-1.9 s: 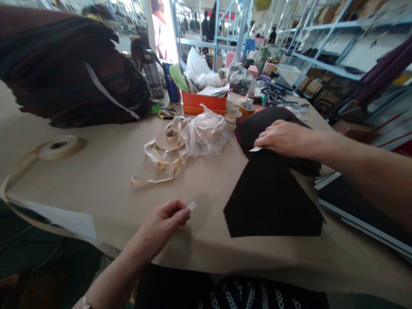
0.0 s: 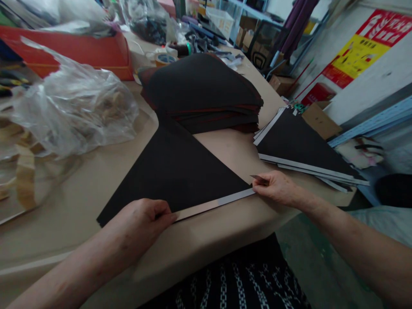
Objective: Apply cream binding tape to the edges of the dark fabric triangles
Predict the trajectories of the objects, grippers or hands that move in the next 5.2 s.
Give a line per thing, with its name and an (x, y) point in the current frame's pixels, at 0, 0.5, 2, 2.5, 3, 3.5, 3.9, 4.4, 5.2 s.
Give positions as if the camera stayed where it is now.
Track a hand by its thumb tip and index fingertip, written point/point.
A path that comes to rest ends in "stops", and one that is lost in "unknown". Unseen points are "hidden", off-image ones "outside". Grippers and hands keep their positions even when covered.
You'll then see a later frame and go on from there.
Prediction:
cream binding tape: (209, 205) (210, 204) (117, 246) (92, 255) (81, 260) outside (69, 271) (92, 258) (87, 264)
yellow-handled knife: (259, 179) (258, 182) (232, 191) (231, 191) (226, 194) (111, 234) (100, 240) (127, 264) (128, 273)
left hand: (175, 215)/(163, 233) (175, 214)/(166, 230) outside outside outside outside (69, 267)/(67, 268) (75, 267)/(77, 265) (80, 275)/(73, 293)
right hand: (256, 189)/(260, 193) (256, 190)/(258, 194) (227, 202)/(231, 205) (225, 203)/(228, 200) (221, 200)/(221, 199) (75, 264)/(96, 251) (96, 249)/(114, 256) (118, 258)/(109, 243) (119, 261)/(108, 243)

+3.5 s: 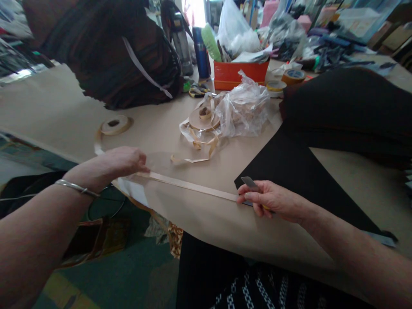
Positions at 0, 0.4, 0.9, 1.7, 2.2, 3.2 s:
dark fabric triangle: (299, 176) (299, 176) (299, 176) (299, 176) (290, 180) (336, 244)
cream binding tape: (193, 186) (232, 197) (236, 197) (246, 200) (245, 207) (291, 229)
yellow-handled knife: (256, 191) (255, 190) (251, 215) (254, 221) (372, 201) outside
left hand: (147, 168)/(141, 169) (228, 195)/(223, 195) (231, 197)/(227, 196) (244, 203)/(236, 210) (241, 205)/(234, 215) (291, 229)/(280, 238)
right hand: (241, 196)/(239, 195) (256, 194)/(258, 205) (248, 208)/(240, 195) (252, 209)/(242, 194) (364, 210)/(357, 202) outside/(409, 301)

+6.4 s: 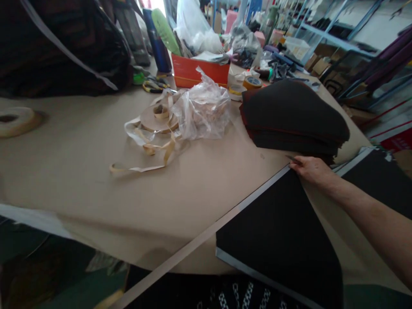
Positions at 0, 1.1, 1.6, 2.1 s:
cream binding tape: (206, 234) (192, 250) (133, 305) (150, 287)
yellow-handled knife: (295, 160) (298, 161) (230, 224) (223, 214)
right hand: (290, 165)/(291, 166) (292, 165)/(294, 165) (226, 228)/(228, 233) (222, 222)/(225, 224)

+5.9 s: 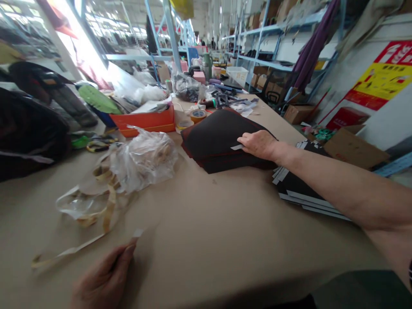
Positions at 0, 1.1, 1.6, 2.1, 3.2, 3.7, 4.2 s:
dark fabric triangle: (222, 133) (203, 183) (219, 213) (216, 221) (211, 218) stops
cream binding tape: (136, 235) (126, 239) (178, 251) (177, 246) (228, 261) (236, 246) (236, 247)
yellow-handled knife: (237, 148) (235, 215) (257, 245) (254, 248) (250, 225) (278, 197) (278, 199)
left hand: (133, 253)/(132, 250) (123, 251)/(122, 265) (173, 262)/(169, 274) (181, 252)/(170, 272) (208, 283)/(199, 304) unknown
right hand: (242, 148)/(242, 144) (236, 206)/(232, 207) (261, 230)/(250, 234) (262, 235)/(250, 238) (250, 239)/(254, 243) (280, 207)/(284, 212) (281, 208)/(284, 210)

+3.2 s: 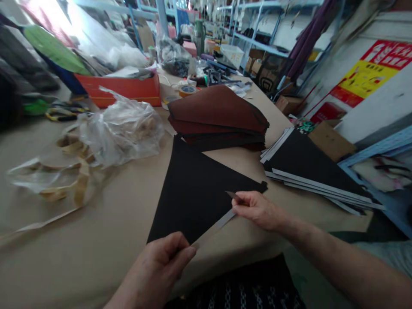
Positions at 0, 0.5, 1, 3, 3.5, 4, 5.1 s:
cream binding tape: (214, 228) (222, 219) (221, 220) (136, 292) outside outside (155, 280)
yellow-handled knife: (236, 197) (263, 176) (263, 177) (257, 176) (193, 236) (169, 239) (179, 275)
right hand: (235, 209)/(239, 213) (264, 184)/(267, 188) (265, 185)/(267, 186) (244, 185)/(253, 186) (192, 242)/(193, 247) (172, 249)/(174, 250) (174, 277)/(173, 278)

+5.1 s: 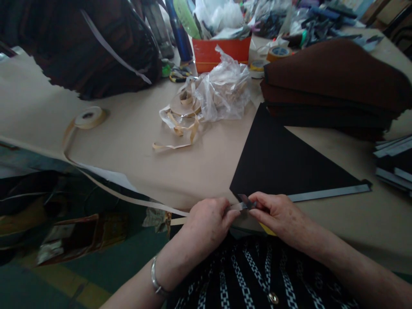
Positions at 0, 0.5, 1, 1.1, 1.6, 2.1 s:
dark fabric triangle: (285, 159) (285, 159) (285, 159) (273, 166) (291, 192) (309, 213)
cream binding tape: (236, 207) (236, 205) (234, 205) (235, 198) (248, 193) (275, 192)
yellow-handled knife: (254, 213) (245, 205) (291, 188) (317, 150) (348, 211) (368, 201)
left hand: (237, 211)/(228, 220) (235, 208)/(231, 219) (228, 206)/(219, 221) (224, 200)/(218, 213) (240, 192)/(240, 201) (268, 194)/(260, 206)
right hand: (251, 211)/(248, 212) (252, 210)/(251, 212) (286, 185)/(289, 193) (319, 156)/(313, 161) (347, 217)/(346, 221) (341, 210)/(328, 203)

